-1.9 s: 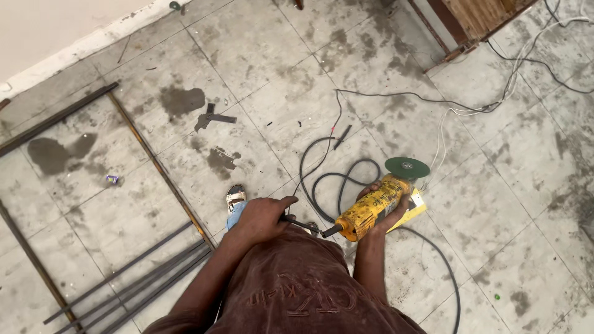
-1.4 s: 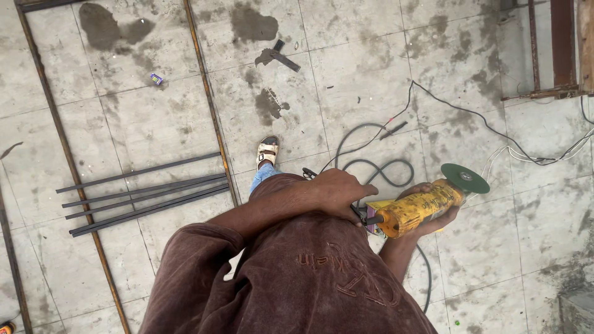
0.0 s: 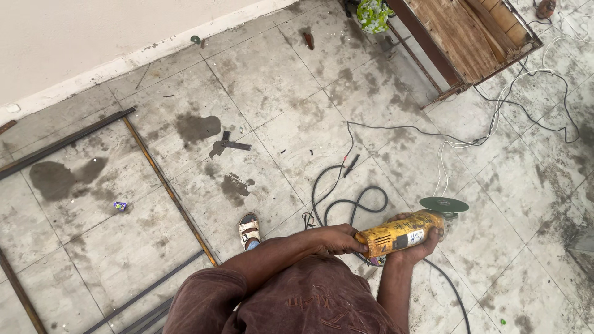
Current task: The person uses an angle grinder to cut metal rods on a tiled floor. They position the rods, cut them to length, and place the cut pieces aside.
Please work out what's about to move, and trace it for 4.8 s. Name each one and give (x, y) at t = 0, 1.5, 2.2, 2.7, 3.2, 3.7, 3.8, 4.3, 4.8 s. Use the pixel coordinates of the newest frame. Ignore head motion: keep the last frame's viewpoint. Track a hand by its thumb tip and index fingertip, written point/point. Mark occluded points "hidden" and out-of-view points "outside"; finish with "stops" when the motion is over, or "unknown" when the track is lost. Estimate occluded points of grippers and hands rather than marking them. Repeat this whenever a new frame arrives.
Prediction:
yellow angle grinder with green disc: (407, 232) (368, 168) (301, 132) (289, 141) (294, 149) (298, 161) (296, 156) (296, 162) (298, 166)
left hand: (366, 250)/(361, 251) (335, 213)/(323, 185) (289, 184)/(274, 174) (269, 186)/(256, 163) (262, 187)/(255, 164) (262, 192)/(255, 166) (263, 192)/(256, 167) (260, 191)/(257, 169) (262, 196)/(257, 173)
right hand: (437, 228)/(421, 210) (397, 155)/(377, 141) (320, 110)/(298, 105) (312, 121)/(294, 114) (321, 138)/(310, 127) (322, 144)/(311, 131) (322, 143)/(312, 130) (323, 148)/(312, 135) (324, 153)/(313, 140)

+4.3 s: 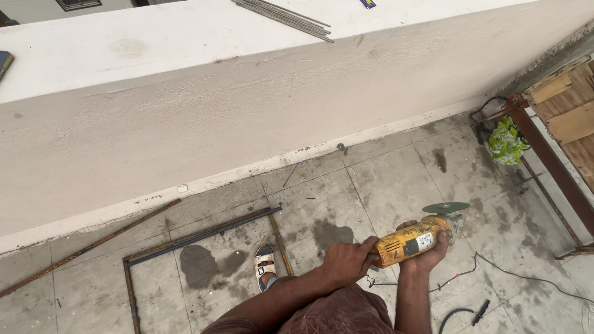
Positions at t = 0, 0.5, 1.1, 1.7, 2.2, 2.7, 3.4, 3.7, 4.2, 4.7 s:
yellow angle grinder with green disc: (413, 240) (415, 245) (426, 242) (436, 268) (422, 273) (414, 260) (359, 234) (345, 194) (328, 174) (331, 186)
left hand: (376, 260)/(374, 238) (377, 265)/(373, 242) (384, 265)/(383, 239) (387, 292)/(389, 292) (393, 299)/(388, 296) (382, 287)/(378, 261) (330, 270)/(340, 249) (329, 221)/(333, 209) (327, 193)/(322, 177) (324, 207)/(324, 200)
right hand: (442, 233)/(428, 218) (444, 238)/(429, 223) (457, 237)/(437, 222) (470, 266)/(447, 245) (456, 277)/(439, 256) (440, 255)/(424, 240) (384, 225)/(360, 216) (361, 185)/(344, 183) (339, 164)/(329, 170) (327, 186)/(332, 186)

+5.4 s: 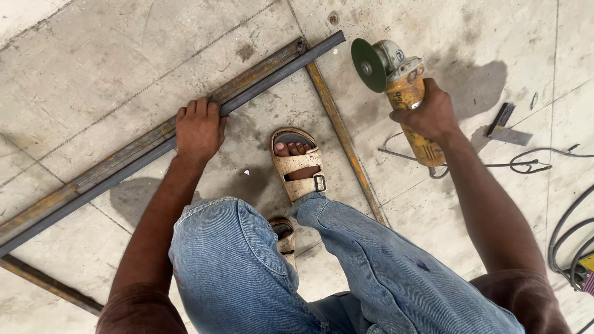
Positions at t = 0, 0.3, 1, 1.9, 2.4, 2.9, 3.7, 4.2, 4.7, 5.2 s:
yellow angle grinder with green disc: (407, 100) (373, 100) (362, 107) (370, 116) (351, 115) (352, 116) (352, 114) (360, 113) (383, 104) (384, 104)
long dark grey square metal bar: (176, 140) (167, 145) (172, 143) (173, 139) (170, 144) (169, 145) (173, 142) (164, 149) stops
left hand: (225, 120)/(214, 109) (225, 122)/(213, 112) (228, 121)/(215, 111) (212, 122)/(202, 113) (218, 119)/(208, 109) (219, 116)/(212, 109) (224, 119)/(211, 110) (221, 120)/(208, 112) (205, 124)/(192, 116) (210, 126)/(196, 119)
right hand: (393, 114)/(413, 89) (365, 117)/(384, 91) (351, 125)/(370, 101) (358, 131)/(377, 108) (345, 130)/(362, 105) (343, 129)/(359, 108) (343, 128)/(361, 108) (347, 126)/(364, 103) (370, 119)/(389, 102) (369, 119)/(385, 101)

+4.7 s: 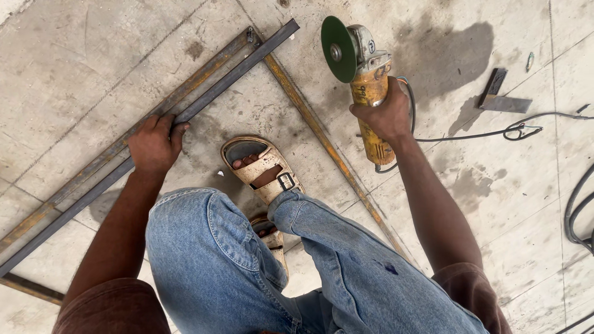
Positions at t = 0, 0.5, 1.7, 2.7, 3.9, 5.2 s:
yellow angle grinder with green disc: (369, 89) (370, 89) (381, 86) (390, 80) (393, 53) (391, 61)
long dark grey square metal bar: (148, 149) (150, 149) (152, 141) (158, 151) (175, 123) (162, 130)
left hand: (187, 124)/(174, 117) (193, 126)/(178, 119) (201, 121)/(185, 115) (210, 126)/(191, 116) (194, 122)/(184, 104) (186, 127)/(170, 117)
right hand: (356, 107)/(377, 86) (355, 107)/(371, 86) (365, 104)/(383, 84) (369, 89)/(385, 63) (376, 68)/(386, 38) (378, 79)/(394, 54)

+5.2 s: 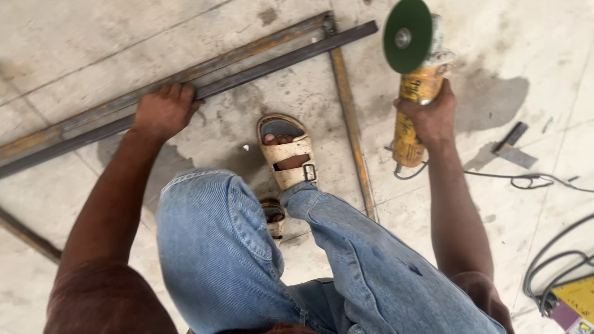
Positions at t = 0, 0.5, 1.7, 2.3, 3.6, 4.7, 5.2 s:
yellow angle grinder with green disc: (420, 88) (423, 81) (413, 78) (415, 76) (414, 82) (420, 87) (426, 79)
long dark grey square metal bar: (181, 100) (194, 98) (208, 94) (212, 95) (214, 95) (166, 95) (177, 87)
left hand: (205, 103)/(191, 90) (199, 105)/(186, 94) (232, 92)/(222, 82) (236, 95)/(225, 83) (236, 96)/(225, 84) (190, 98)/(183, 78) (188, 95)/(182, 73)
right hand: (403, 101)/(423, 83) (401, 96)/(427, 78) (398, 96)/(421, 76) (399, 94)/(418, 75) (396, 98)/(417, 78) (405, 92)/(419, 74) (411, 89)/(423, 64)

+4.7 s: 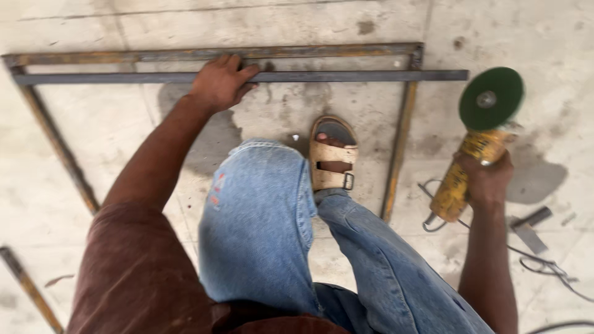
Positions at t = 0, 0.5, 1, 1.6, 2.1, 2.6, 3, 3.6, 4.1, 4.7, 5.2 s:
yellow angle grinder with green disc: (476, 153) (481, 146) (468, 147) (469, 147) (468, 147) (464, 145) (467, 146) (470, 147) stops
long dark grey square metal bar: (239, 77) (249, 72) (226, 79) (239, 79) (243, 80) (255, 91) (259, 93) (273, 88) (274, 89) stops
left hand: (261, 87)/(261, 67) (256, 83)/(258, 62) (235, 89)/(237, 70) (221, 90)/(220, 76) (219, 91)/(214, 75) (241, 99)/(240, 85) (267, 100)/(266, 85) (271, 98)/(270, 81) (274, 98)/(273, 82) (274, 98)/(274, 81) (306, 104)/(300, 88)
right hand: (461, 152)/(478, 141) (464, 151)/(482, 133) (448, 148)/(465, 138) (450, 152)/(473, 144) (448, 152)/(473, 142) (443, 152)/(468, 142) (448, 156)/(475, 144) (448, 158)/(473, 147) (449, 159)/(474, 147) (451, 159)/(476, 148) (451, 160)/(478, 150)

